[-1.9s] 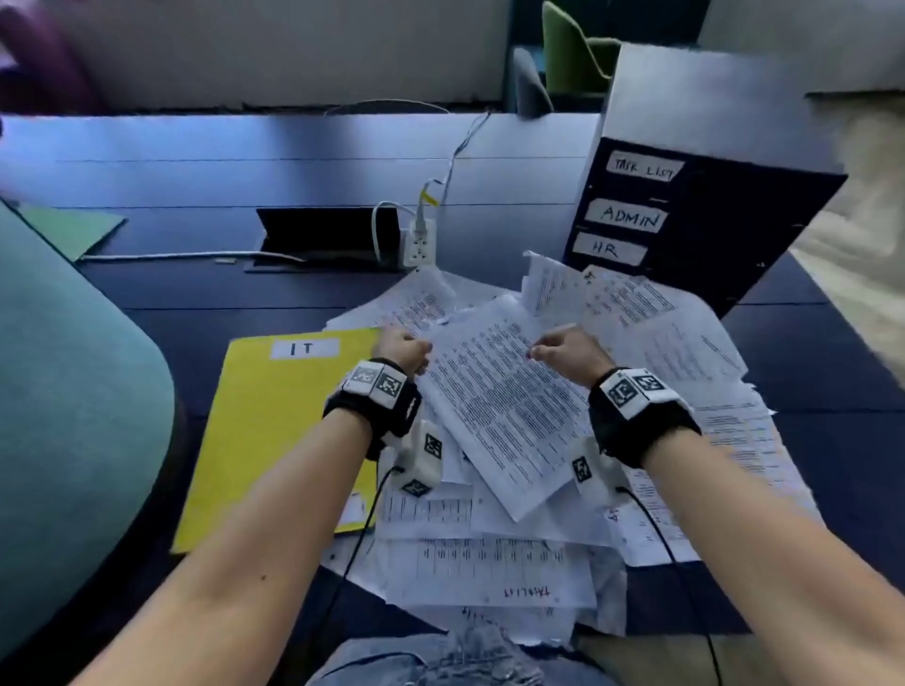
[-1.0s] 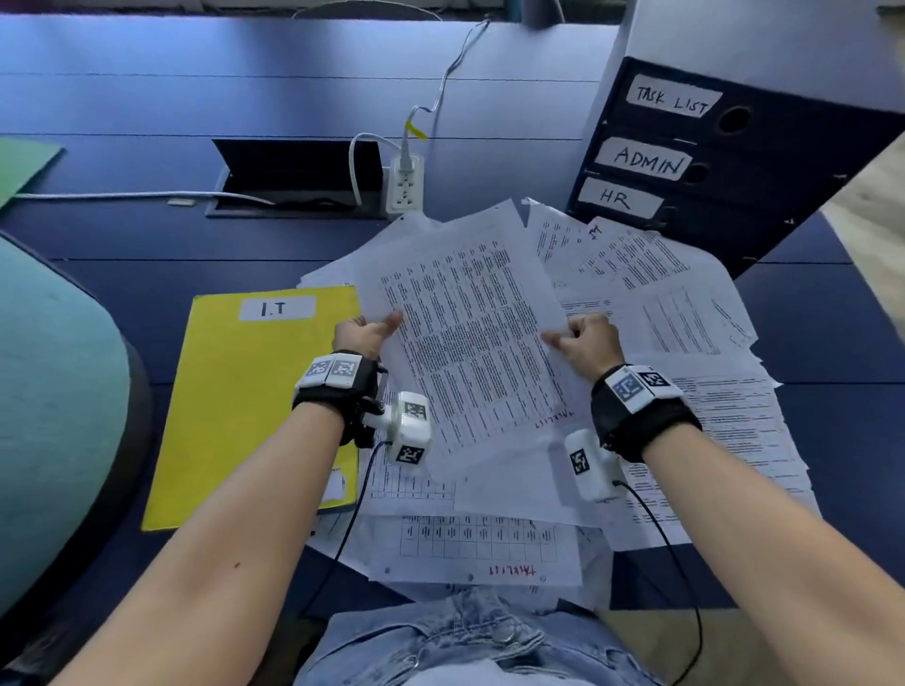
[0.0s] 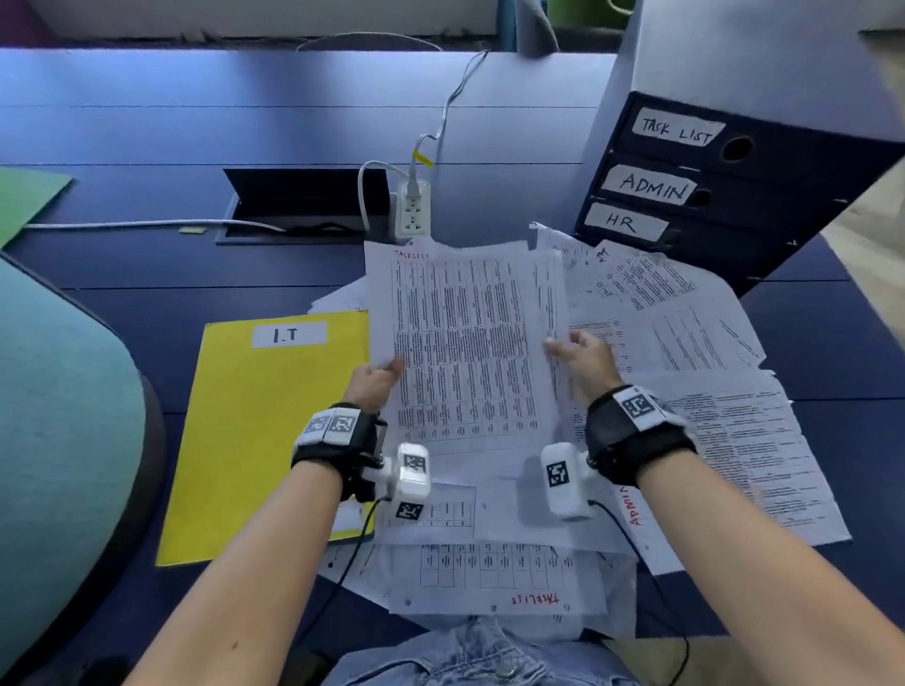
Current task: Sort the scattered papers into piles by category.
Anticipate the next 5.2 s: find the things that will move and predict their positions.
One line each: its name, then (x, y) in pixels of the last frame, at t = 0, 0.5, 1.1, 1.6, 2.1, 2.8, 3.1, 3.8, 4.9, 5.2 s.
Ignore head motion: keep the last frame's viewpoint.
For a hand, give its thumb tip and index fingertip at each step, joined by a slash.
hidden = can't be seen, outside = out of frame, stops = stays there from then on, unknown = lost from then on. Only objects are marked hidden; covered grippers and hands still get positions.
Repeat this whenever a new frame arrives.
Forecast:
stack of printed papers: (464, 354) (452, 400) (457, 385) (450, 368) (470, 393) (413, 413) (399, 408) (425, 397) (490, 419) (487, 398)
printed sheet with red ADMIN heading: (735, 460) (735, 460) (735, 460) (654, 491) (484, 409) (412, 428) (399, 421) (424, 409) (487, 427) (482, 405)
printed sheet marked IT: hidden hidden (582, 400) (582, 400) (569, 399) (558, 397) (559, 445) (542, 359) (388, 368) (386, 360)
left hand: (402, 356)/(409, 372) (389, 397)/(381, 408) (405, 378)/(394, 371) (392, 376)/(383, 367) (393, 361)/(393, 363) (346, 391)/(342, 392) (334, 391)/(329, 393) (367, 373)/(356, 376) (380, 390)/(372, 369) (360, 398)/(350, 374)
right hand: (540, 340)/(547, 339) (573, 334)/(588, 356) (567, 380)/(558, 353) (573, 400)/(577, 398) (542, 317)/(541, 317) (535, 380)/(541, 304) (541, 336)/(539, 324) (581, 337)/(574, 350) (541, 369)/(553, 371) (550, 360)/(557, 360)

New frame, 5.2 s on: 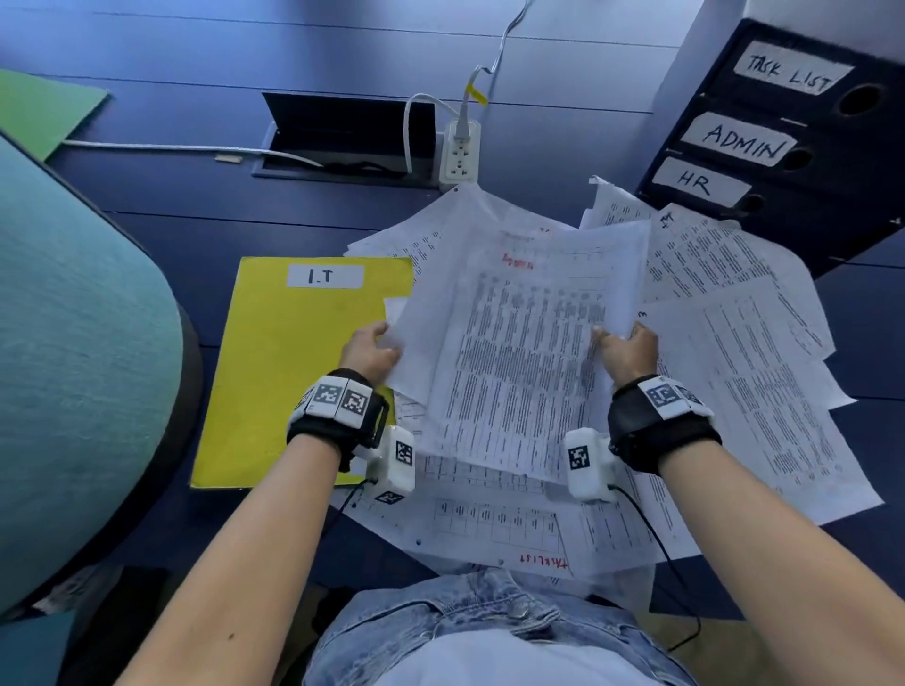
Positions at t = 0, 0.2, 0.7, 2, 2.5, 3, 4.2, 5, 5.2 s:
stack of printed papers: (523, 361) (546, 359) (515, 403) (516, 378) (544, 410) (637, 147) (612, 367) (642, 362) (678, 405)
printed sheet with red ADMIN heading: (520, 368) (541, 368) (512, 408) hidden hidden hidden hidden hidden hidden
printed sheet marked IT: (431, 311) (418, 294) (528, 297) (526, 407) (541, 425) (634, 145) (612, 365) (641, 361) (676, 403)
left hand: (394, 348)/(384, 323) (335, 289)/(341, 287) (409, 317)/(430, 314) (474, 309)/(439, 311) (485, 348)/(459, 326) (521, 113)/(500, 74) (361, 312)/(369, 298) (458, 347)/(466, 349) (491, 362)/(475, 350)
right hand: (595, 327)/(602, 329) (619, 318)/(629, 320) (660, 245)/(607, 268) (564, 287)/(547, 293) (608, 342)/(646, 348) (804, 138)/(890, 80) (681, 368)/(689, 374) (707, 362)/(719, 359) (752, 383)/(759, 378)

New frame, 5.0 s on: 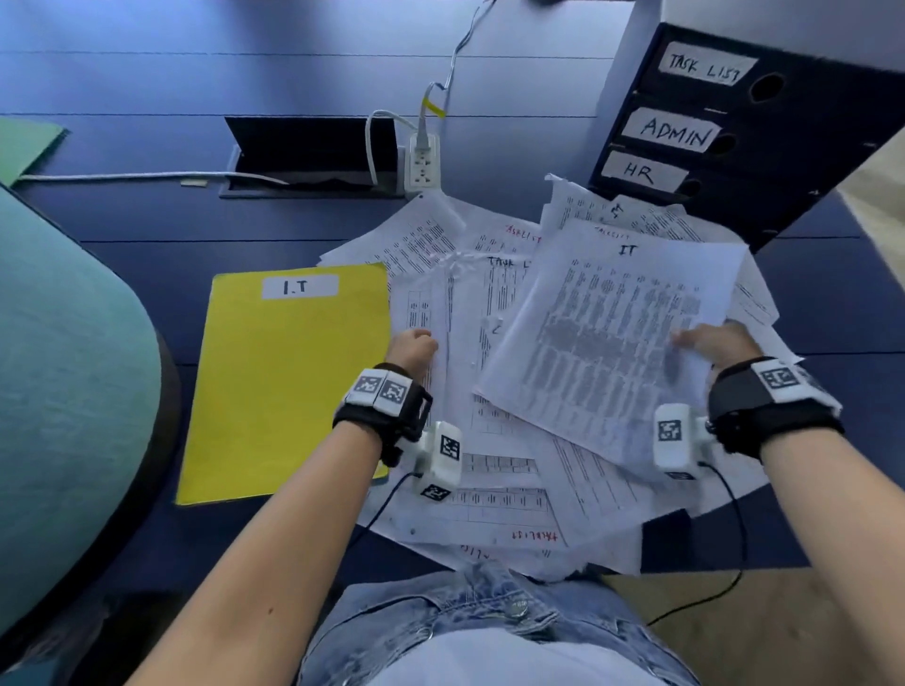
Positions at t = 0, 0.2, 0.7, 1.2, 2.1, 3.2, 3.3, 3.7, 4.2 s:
stack of printed papers: (611, 342) (648, 379) (587, 413) (549, 364) (577, 259) (486, 366) (482, 371) (482, 377) (464, 372)
printed sheet marked IT: (611, 342) (648, 379) (587, 413) (549, 364) (570, 281) (486, 366) (482, 371) hidden hidden
printed sheet with black ADMIN heading: (787, 363) (787, 363) (787, 363) (787, 363) hidden (682, 287) (587, 251) (506, 391) (471, 374)
left hand: (437, 343)/(445, 344) (470, 354)/(454, 345) (473, 333)/(431, 344) (491, 362)/(470, 351) (527, 227)/(496, 207) (432, 354)/(416, 349) (432, 344)/(417, 345) (428, 322)/(436, 340) (400, 340)/(382, 314)
right hand: (669, 335)/(680, 332) (711, 350)/(717, 346) (636, 368)/(637, 356) (579, 338)/(587, 331) (657, 218)/(704, 183) (638, 314)/(613, 295) (582, 318)/(563, 315) (561, 364)/(550, 332) (589, 377)/(617, 306)

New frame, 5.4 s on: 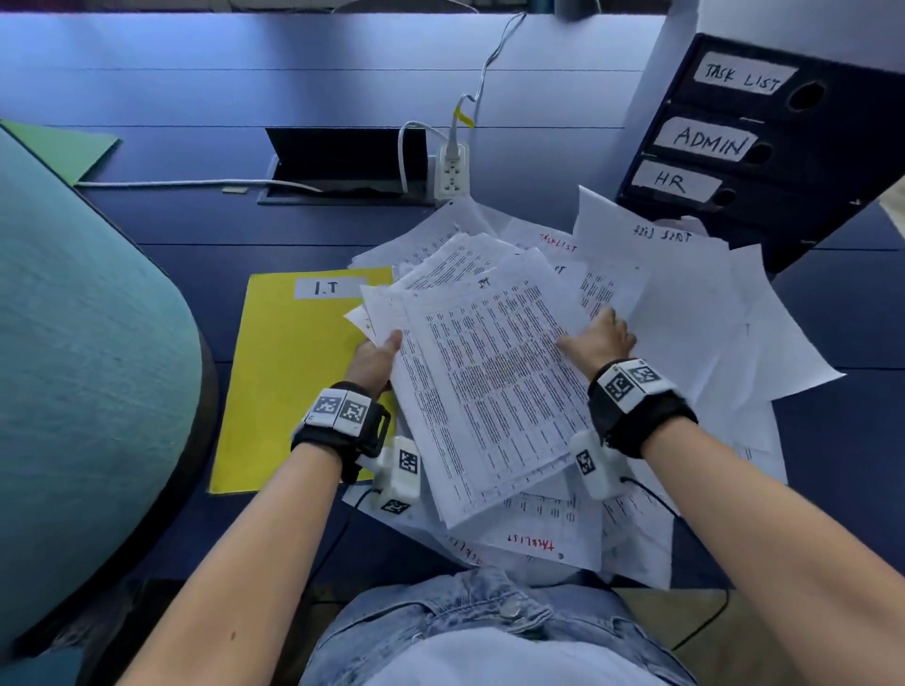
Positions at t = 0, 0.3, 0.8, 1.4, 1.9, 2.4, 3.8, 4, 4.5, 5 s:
stack of printed papers: (474, 382) (429, 360) (444, 361) (464, 318) (486, 335) (470, 345) (463, 380) (459, 381) (515, 322) (515, 323)
left hand: (405, 318)/(407, 343) (339, 310)/(368, 327) (347, 339)/(314, 322) (378, 372)/(393, 399) (383, 352)/(383, 374) (416, 352)/(402, 354) (409, 332)/(395, 326) (403, 347)/(388, 340) (453, 308)/(438, 309) (486, 333)/(459, 323)
right hand: (560, 341)/(588, 324) (586, 337)/(583, 347) (525, 359)/(539, 343) (514, 341)/(532, 340) (540, 350)/(560, 345) (523, 374)/(518, 354) (540, 362)/(567, 355) (515, 362)/(533, 347) (574, 302)/(590, 311) (576, 304)/(587, 271)

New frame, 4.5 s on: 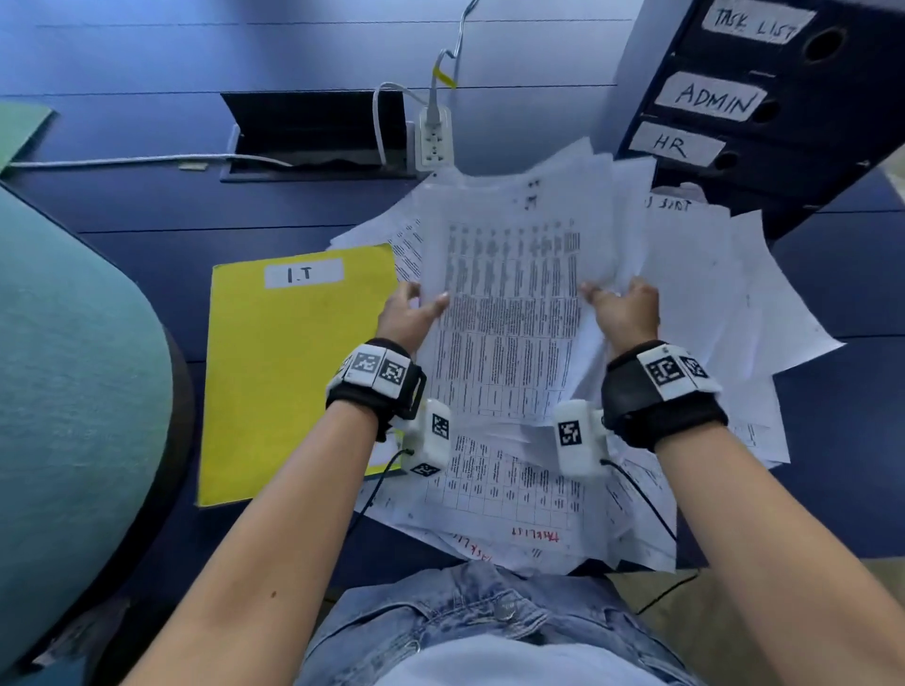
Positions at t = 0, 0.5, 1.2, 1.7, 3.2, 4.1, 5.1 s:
stack of printed papers: (512, 304) (512, 306) (557, 113) (549, 221) (596, 293) (519, 298) (528, 331)
printed sheet marked HR: hidden hidden hidden hidden (421, 253) (536, 202) (528, 331)
left hand: (445, 292)/(428, 294) (481, 318)/(451, 307) (427, 59)/(420, 28) (491, 204)/(480, 210) (357, 238)/(358, 239) (466, 61)/(445, 81) (487, 280)/(428, 297)
right hand: (574, 281)/(589, 289) (577, 284)/(588, 247) (706, 57)/(751, 29) (596, 250)/(601, 243) (656, 303)/(647, 298) (576, 225)/(592, 255) (586, 300)/(581, 278)

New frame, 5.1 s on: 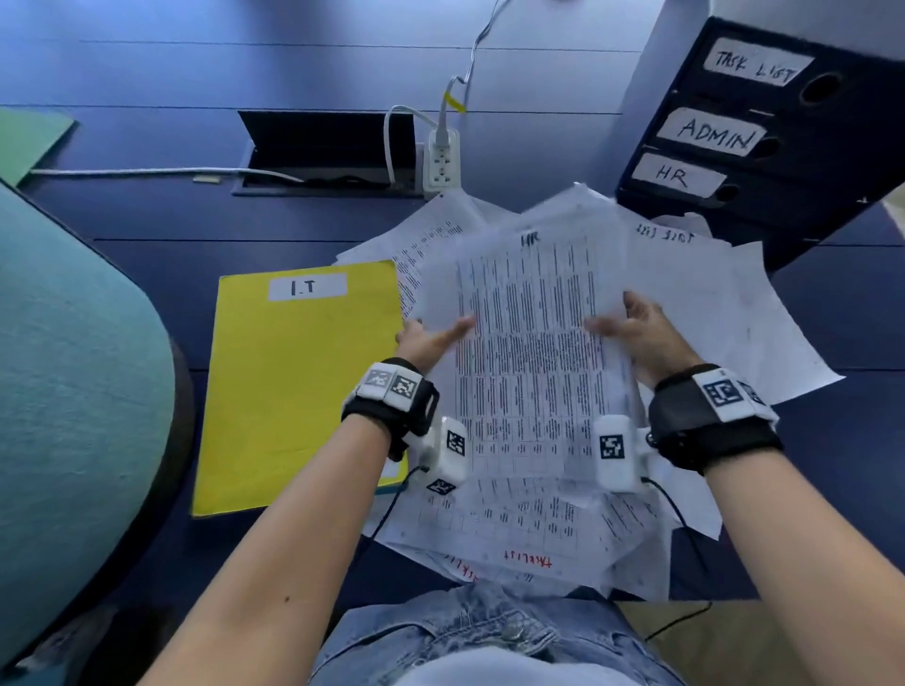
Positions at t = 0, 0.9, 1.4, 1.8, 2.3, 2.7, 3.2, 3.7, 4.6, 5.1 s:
stack of printed papers: (526, 354) (425, 388) (422, 374) (369, 379) (430, 363) (427, 363) (428, 359) (420, 365) (426, 367) (430, 352)
printed sheet marked HR: (526, 354) (425, 388) (422, 374) (357, 359) hidden hidden hidden hidden hidden hidden
printed sheet marked ADMIN 2: hidden (542, 395) (547, 136) (432, 318) (428, 344) (425, 344) (423, 344) hidden hidden hidden
printed table sheet: (424, 238) (424, 238) (424, 238) (424, 238) (424, 238) (421, 223) (425, 124) (427, 341) (436, 320) (422, 347)
left hand: (487, 303)/(430, 316) (366, 360)/(347, 361) (369, 345)/(339, 350) (319, 283)/(344, 308) (361, 339)/(348, 329) (356, 339)/(348, 326) (356, 341)/(361, 321) (329, 287)/(366, 330) (333, 306)/(353, 331) (391, 345)/(377, 329)
right hand: (585, 325)/(580, 303) (524, 332)/(522, 334) (650, 120)/(640, 113) (500, 307)/(508, 322) (487, 256)/(511, 243) (458, 247)/(469, 245) (501, 56)/(508, 76) (498, 279)/(505, 268) (401, 388)/(391, 399) (484, 337)/(515, 324)

